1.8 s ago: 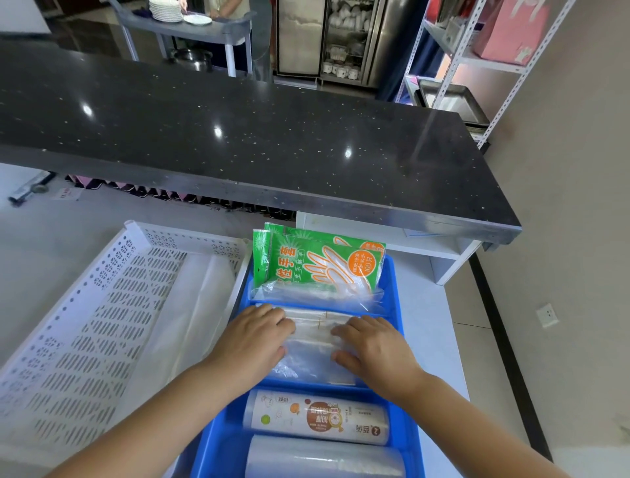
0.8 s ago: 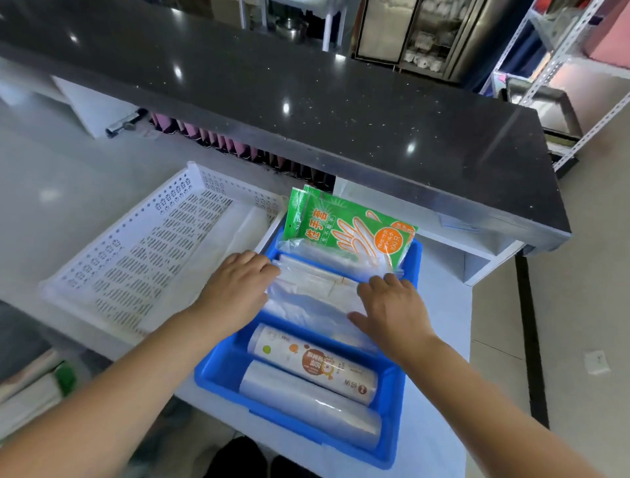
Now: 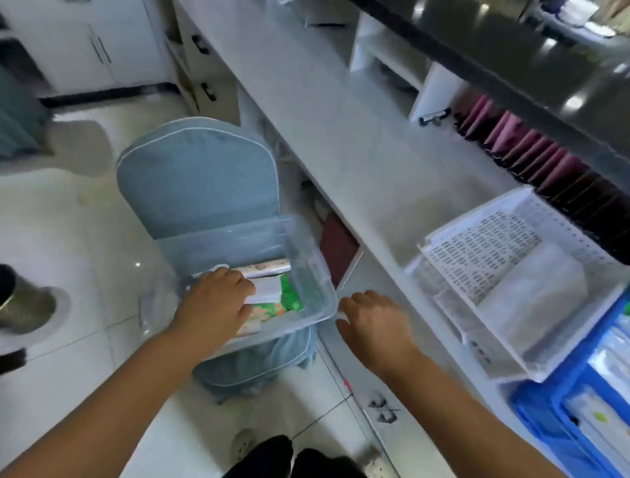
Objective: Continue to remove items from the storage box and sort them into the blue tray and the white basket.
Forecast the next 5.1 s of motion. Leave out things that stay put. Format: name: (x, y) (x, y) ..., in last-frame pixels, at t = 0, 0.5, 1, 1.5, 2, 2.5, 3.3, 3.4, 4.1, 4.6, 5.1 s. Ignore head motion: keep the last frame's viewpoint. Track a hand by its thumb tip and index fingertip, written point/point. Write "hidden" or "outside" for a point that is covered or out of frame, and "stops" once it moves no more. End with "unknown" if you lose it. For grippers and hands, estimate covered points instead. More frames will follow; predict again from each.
white roll with cartoon label: (248, 323) (248, 323) (248, 323) (224, 329) (217, 310) (216, 321) (184, 281) (188, 271) (351, 213) (446, 202) (449, 203)
rubber-banded white plastic bag bundle: (262, 290) (262, 290) (262, 290) (262, 290) (230, 298) (230, 306) (245, 275) (253, 264) (444, 219) (509, 251) (480, 246)
left hand: (244, 319)/(244, 303) (163, 308)/(166, 300) (178, 325)/(178, 317) (198, 326)/(198, 314) (202, 307)/(194, 296) (202, 330)/(190, 319) (169, 294)/(156, 285) (171, 285)/(158, 276) (331, 230)/(322, 212) (442, 217)/(433, 199) (440, 215)/(430, 197)
right hand: (352, 338)/(352, 330) (260, 296)/(263, 298) (241, 307)/(236, 305) (239, 321)/(240, 309) (245, 276)/(248, 270) (250, 299)/(252, 286) (257, 280)/(263, 277) (265, 276)/(271, 272) (448, 251)/(459, 254) (514, 252)/(522, 257) (475, 248)/(508, 251)

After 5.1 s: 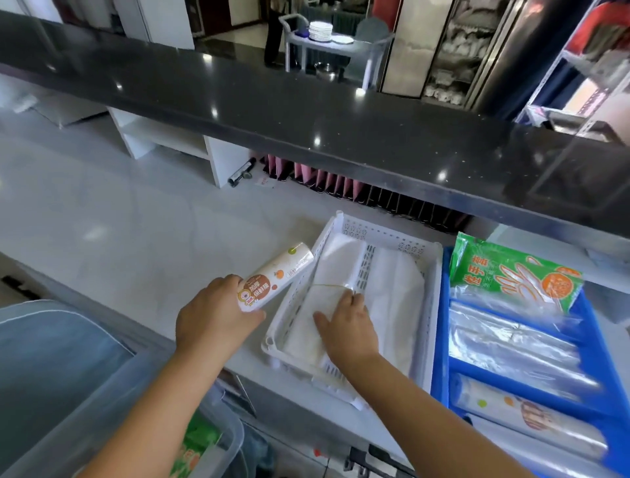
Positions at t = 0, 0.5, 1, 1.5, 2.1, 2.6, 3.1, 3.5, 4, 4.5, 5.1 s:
white roll with cartoon label: (273, 278) (337, 287) (487, 353) (546, 393) (554, 380) (537, 394) (512, 444) (517, 449) stops
clear cling film roll: (537, 453) (537, 453) (537, 453) (566, 466) (597, 460) (485, 368) (489, 358) (568, 407) (545, 428) (518, 418) (518, 418)
left hand: (262, 310)/(242, 296) (307, 311)/(299, 293) (451, 364)/(463, 311) (489, 430)/(474, 430) (534, 431)/(528, 426) (420, 311)/(434, 317) (432, 316)/(437, 320) (510, 362)/(514, 368) (502, 412)/(486, 388) (489, 412)/(474, 371) outside
right hand: (318, 309)/(348, 289) (381, 316)/(390, 285) (521, 399)/(542, 355) (607, 443)/(623, 401) (610, 436)/outside (600, 457)/(608, 417) (597, 472)/(564, 443) (594, 450)/(600, 394) (584, 477)/(578, 429) (517, 403)/(506, 372) (217, 454)/(210, 434)

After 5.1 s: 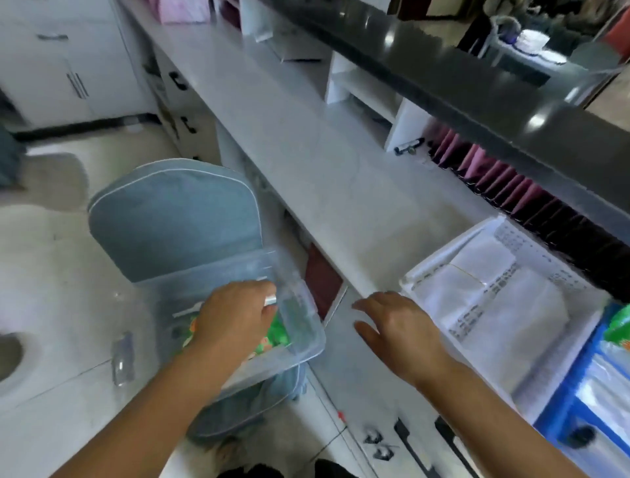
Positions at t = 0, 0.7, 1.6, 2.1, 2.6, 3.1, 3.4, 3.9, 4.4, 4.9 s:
rubber-banded white plastic bag bundle: (465, 278) (465, 278) (465, 278) (465, 278) (465, 278) (465, 278) (465, 278) (472, 275) (476, 264) (482, 277)
rubber-banded white plastic bag bundle: hidden (211, 356) (230, 355) (229, 349) (212, 292) (313, 224) (436, 231) (595, 282) (600, 289) (612, 283)
left hand: (274, 302)/(272, 296) (159, 358)/(164, 356) (200, 377)/(207, 366) (208, 358)/(212, 353) (180, 296)/(185, 288) (287, 246)/(287, 237) (413, 247)/(429, 236) (481, 315)/(463, 284) (459, 286)/(466, 262) (481, 276)/(482, 261)
right hand: (359, 325)/(356, 311) (243, 344)/(240, 340) (244, 351)/(240, 346) (252, 347)/(248, 343) (245, 304)/(246, 298) (330, 268)/(339, 271) (427, 273)/(430, 269) (560, 308)/(565, 310) (552, 311)/(556, 312) (557, 313)/(563, 317)

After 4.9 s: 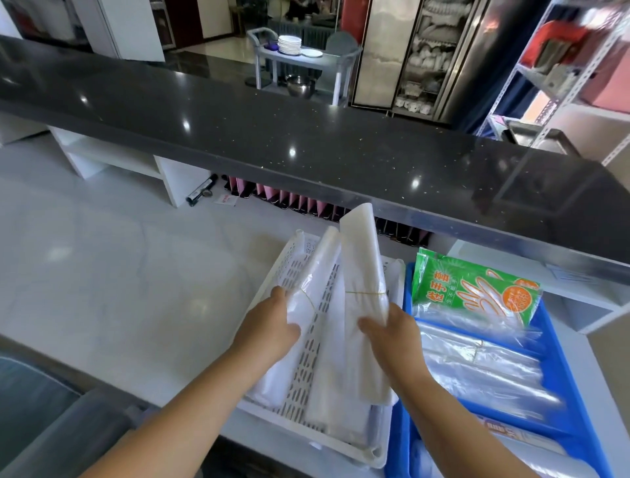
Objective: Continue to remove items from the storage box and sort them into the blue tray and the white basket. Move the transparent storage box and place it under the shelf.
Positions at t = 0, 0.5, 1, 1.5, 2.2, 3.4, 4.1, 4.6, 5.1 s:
rubber-banded white plastic bag bundle: (300, 310) (311, 322) (292, 321) (293, 311) (316, 326) (311, 320) (323, 315) stops
rubber-banded white plastic bag bundle: (365, 299) (295, 300) stops
flat stack of white plastic bags: (335, 379) (335, 379) (346, 340) (349, 344) (362, 332) stops
left hand: (290, 321)/(284, 304) (299, 310)/(303, 309) (264, 317)/(267, 297) (269, 320)/(274, 311) (298, 332)/(298, 309) (300, 393)/(312, 334) (180, 422)/(197, 400) outside outside
right hand: (363, 321)/(367, 324) (313, 329)/(313, 313) (333, 363)/(317, 351) (342, 361)/(326, 358) (356, 360)/(335, 335) (334, 346)/(329, 338) (240, 413)/(243, 407) outside outside

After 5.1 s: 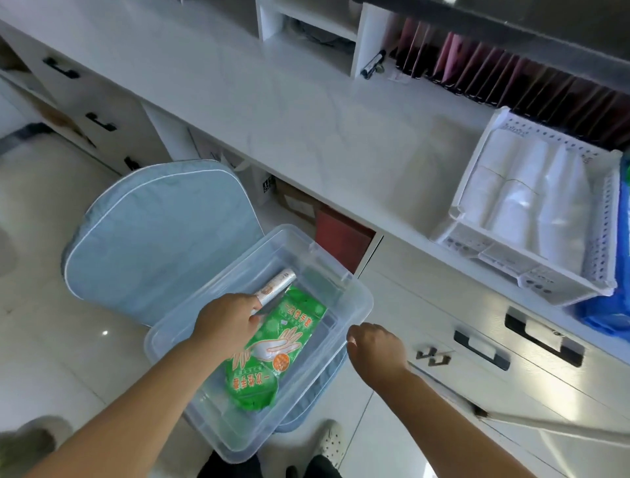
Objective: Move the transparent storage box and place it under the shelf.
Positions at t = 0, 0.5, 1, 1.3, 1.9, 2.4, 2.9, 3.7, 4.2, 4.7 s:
transparent storage box: (261, 340) (261, 340) (259, 338) (274, 361) outside outside outside outside outside outside
left hand: (256, 311)/(259, 305) (216, 274)/(222, 267) (217, 276)/(222, 269) (239, 288)/(238, 284) (364, 428)/(357, 425) outside outside outside outside outside
right hand: (354, 335)/(352, 339) (319, 353)/(321, 344) (311, 373)/(318, 369) (340, 407)/(345, 403) outside outside unknown

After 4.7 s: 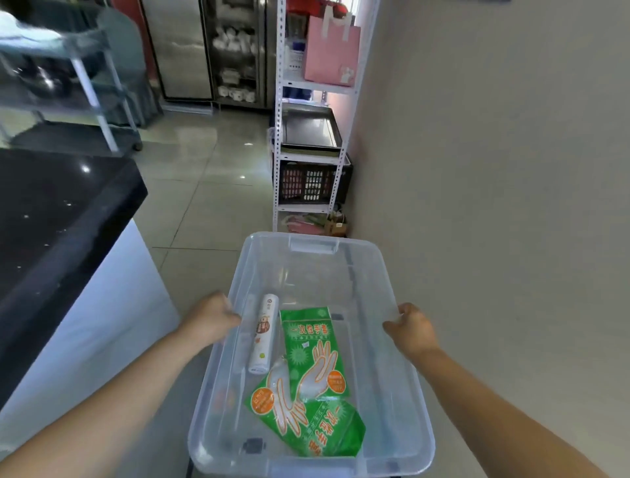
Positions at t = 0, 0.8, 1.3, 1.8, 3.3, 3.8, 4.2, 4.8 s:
transparent storage box: (311, 357) (260, 196) (230, 154) (180, 126) (191, 74) (224, 92) (239, 108) (258, 122)
left hand: (231, 320)/(229, 326) (207, 194)/(202, 192) (186, 151)/(180, 151) (136, 123)/(131, 122) (175, 64)/(173, 62) (216, 82)/(216, 82) (236, 100)/(239, 101) (265, 114)/(265, 114)
right hand: (387, 325)/(394, 321) (299, 182)/(302, 180) (260, 136)/(264, 137) (204, 109)/(206, 111) (216, 79)/(216, 78) (238, 99)/(240, 101) (250, 117)/(250, 117) (267, 129)/(269, 131)

